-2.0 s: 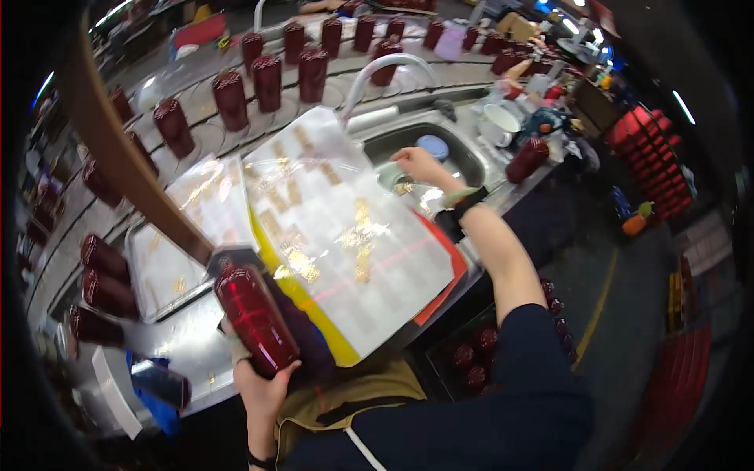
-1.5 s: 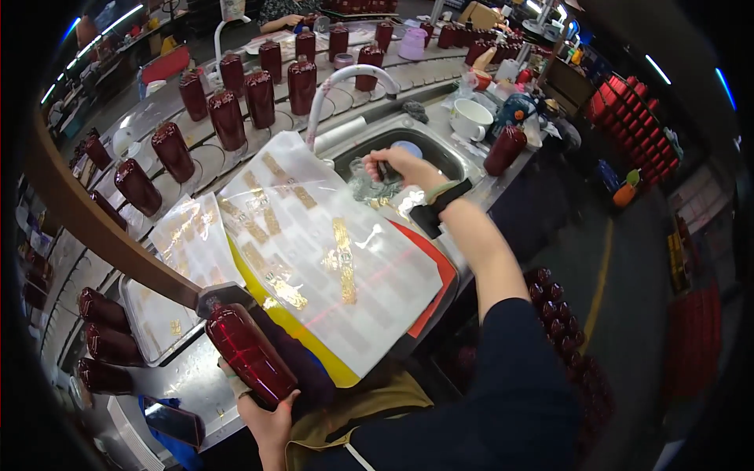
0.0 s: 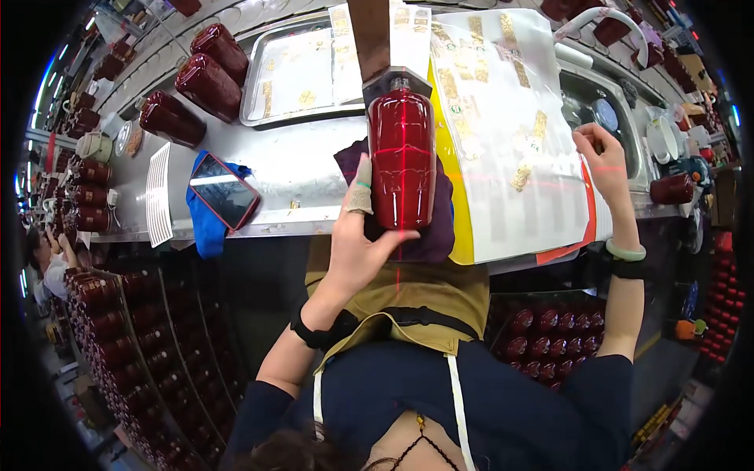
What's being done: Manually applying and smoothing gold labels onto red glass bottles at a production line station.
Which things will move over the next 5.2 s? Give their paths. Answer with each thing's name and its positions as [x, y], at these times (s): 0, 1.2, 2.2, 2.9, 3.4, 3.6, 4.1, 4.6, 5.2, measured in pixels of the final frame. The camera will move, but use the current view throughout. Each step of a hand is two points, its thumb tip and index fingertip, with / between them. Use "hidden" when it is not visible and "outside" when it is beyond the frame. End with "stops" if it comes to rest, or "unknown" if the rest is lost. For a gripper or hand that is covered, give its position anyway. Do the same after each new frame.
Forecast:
dark green scraper card: hidden [454, 251] [468, 227] [469, 232] [469, 239] [469, 236] [467, 236] [466, 236] [461, 232]
left hand: [401, 224]/[366, 157] [414, 258]/[373, 184] [401, 229]/[366, 165] [392, 219]/[366, 168] [401, 222]/[366, 168] [396, 220]/[365, 168] [389, 218]/[366, 167] [397, 219]/[367, 169] [381, 220]/[361, 175]
right hand: [576, 135]/[576, 136] [430, 249]/[387, 220] [427, 223]/[434, 225] [427, 224]/[435, 230] [425, 231]/[434, 234] [426, 227]/[434, 231] stops

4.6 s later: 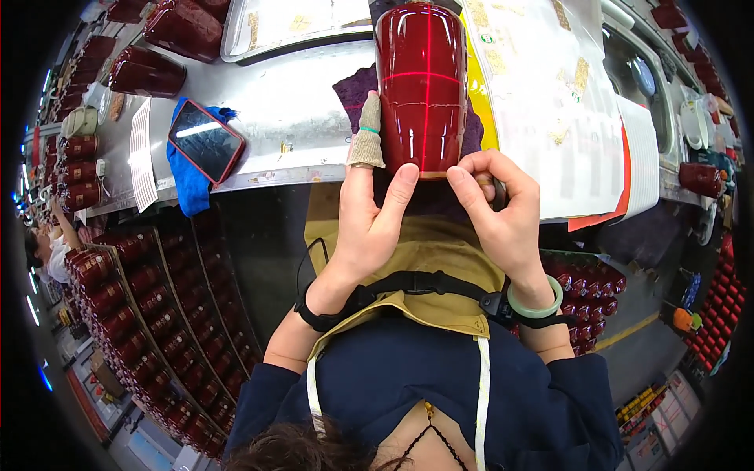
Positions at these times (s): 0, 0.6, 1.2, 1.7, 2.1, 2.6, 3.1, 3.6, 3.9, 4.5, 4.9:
thin gold strip: [432, 174] [425, 175] [436, 175] [451, 173] [436, 174] [435, 179] [438, 174] [433, 173] [439, 176] [446, 173] [436, 175]
dark green scraper card: [498, 194] [493, 188] [514, 184] [516, 181] [518, 184] [525, 193] [517, 180] [513, 179] [522, 192] [513, 182] [510, 181]
left hand: [413, 166]/[374, 103] [392, 167]/[367, 110] [405, 171]/[402, 167] [410, 175]/[421, 168] [398, 169]/[396, 156] [402, 170]/[388, 152] [400, 172]/[396, 151] [398, 170]/[397, 166] [399, 173]/[400, 166] [408, 173]/[412, 159] [405, 172]/[406, 159]
right hand: [450, 175]/[458, 180] [447, 173]/[461, 179] [466, 174]/[473, 178] [468, 173]/[476, 176] [471, 175]/[479, 178] [471, 185]/[480, 186] [469, 171]/[479, 176] [465, 170]/[474, 174] [473, 179]/[483, 182] [467, 172]/[476, 175] [463, 171]/[472, 174]

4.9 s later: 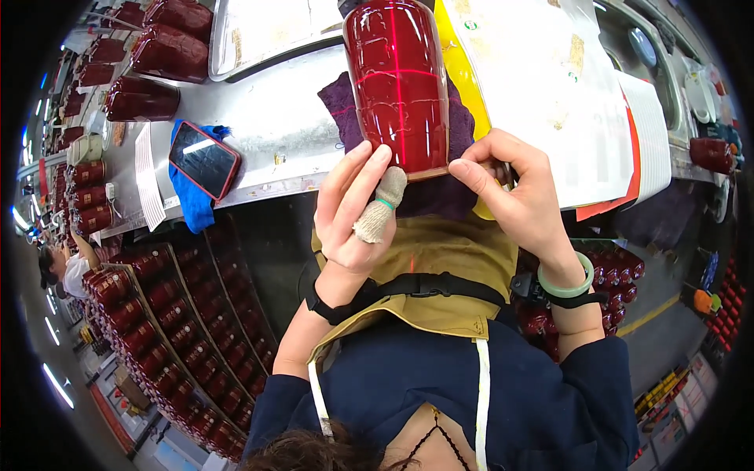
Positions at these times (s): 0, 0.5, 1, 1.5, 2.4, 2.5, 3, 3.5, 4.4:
left hand: [396, 174]/[392, 162] [390, 168]/[378, 152] [398, 174]/[397, 158] [393, 174]/[389, 155] [409, 173]/[411, 161] [398, 169]/[389, 153] [394, 174]/[391, 158] [385, 174]/[379, 157] [392, 168]/[383, 155]

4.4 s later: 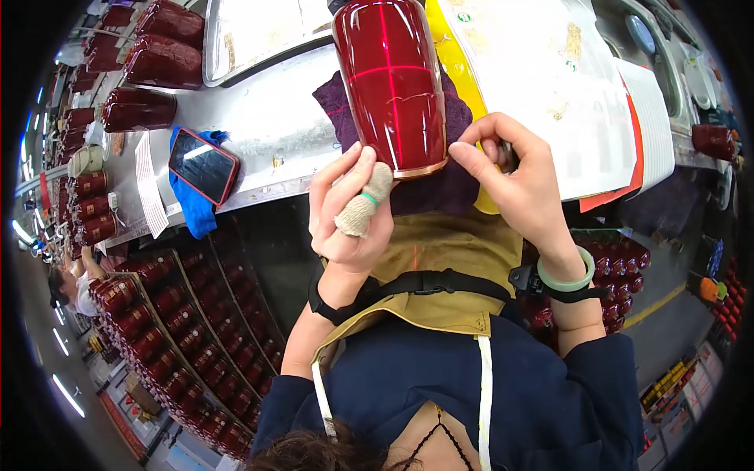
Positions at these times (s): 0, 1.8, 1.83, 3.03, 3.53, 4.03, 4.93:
thin gold strip: [419, 172] [409, 172] [412, 171] [406, 171] [408, 170] [398, 172] [407, 173]
dark green scraper card: [508, 157] [491, 151] [494, 150] [451, 195] [451, 192] [448, 199] [498, 141]
left hand: [390, 166]/[379, 153] [427, 174]/[387, 146] [428, 173]/[388, 145] [394, 163]/[390, 122] [388, 164]/[381, 115] [384, 163]/[341, 114] [407, 165]/[355, 91]
right hand: [452, 154]/[462, 154] [499, 127]/[483, 110] [498, 128]/[481, 112] [449, 161]/[450, 156] [452, 162]/[452, 157] [453, 164]/[455, 157] [503, 114]/[502, 100]

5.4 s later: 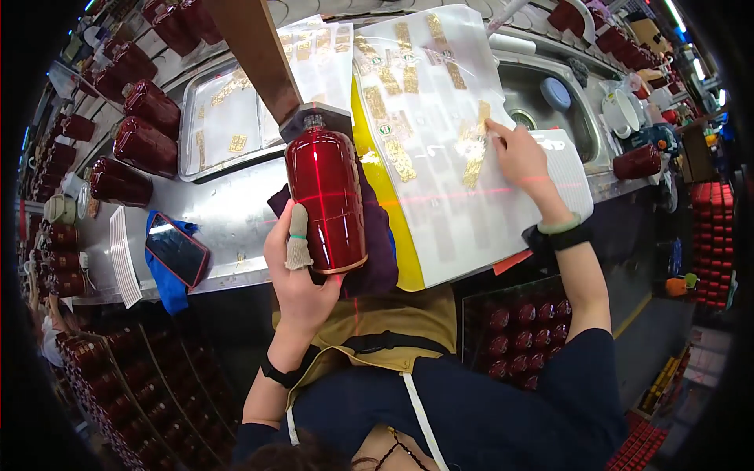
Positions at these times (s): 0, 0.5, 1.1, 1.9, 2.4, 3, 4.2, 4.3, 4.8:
gold label with green emblem: [477, 144] [495, 119] [451, 142] [335, 267] [327, 233] [331, 228] stops
dark green scraper card: hidden hidden hidden [411, 237] [408, 205] stops
left hand: [333, 261]/[299, 208] [330, 264]/[295, 210] [348, 258]/[294, 199] [316, 273]/[301, 216] [296, 233]/[295, 204] [305, 230]/[299, 212] stops
right hand: [491, 143]/[492, 126] [497, 110]/[508, 116] [477, 133]/[468, 114] [376, 250]/[356, 234] [375, 213]/[383, 213] stops

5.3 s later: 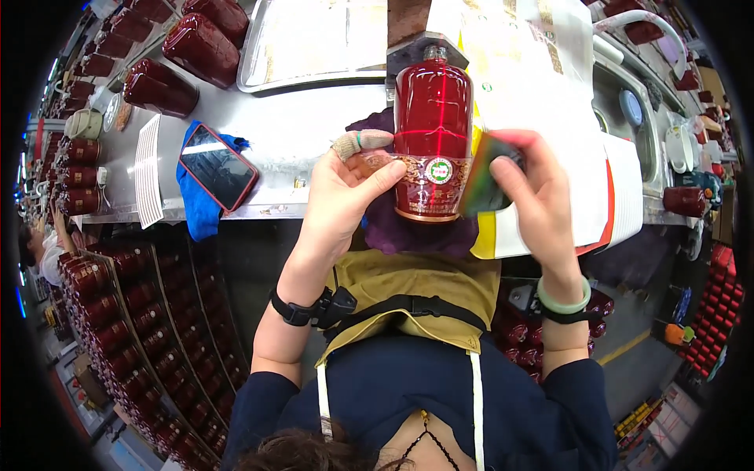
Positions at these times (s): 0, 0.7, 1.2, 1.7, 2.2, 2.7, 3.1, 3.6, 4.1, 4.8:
thin gold strip: [426, 218] [426, 217] [437, 219] [426, 218] [425, 219] [425, 221] [433, 222] [427, 221] [420, 219] [449, 216]
gold label with green emblem: [431, 172] [436, 170] [446, 163] [426, 170] [426, 174] [426, 176] [419, 171] [421, 173] [422, 171] [426, 169]
dark green scraper card: [489, 173] [505, 192] [490, 182] [501, 182] [489, 181] [488, 180] [489, 211] [504, 161] [470, 188] [497, 163]
left hand: [400, 168]/[388, 137] [367, 154]/[346, 124] [442, 243]/[409, 158] [418, 209]/[397, 144] [417, 208]/[401, 161] [415, 208]/[402, 158] [428, 225]/[429, 174] [441, 224]/[451, 176] [418, 200]/[388, 129] [452, 190]/[396, 110]
right hand: [494, 160]/[489, 133] [455, 210]/[486, 139] [426, 218]/[472, 132] [458, 171]/[475, 129] [444, 172]/[458, 134] [445, 170]/[457, 136] [483, 153]/[463, 137] [512, 152]/[511, 132] [475, 163]/[472, 149] [502, 165]/[508, 137]

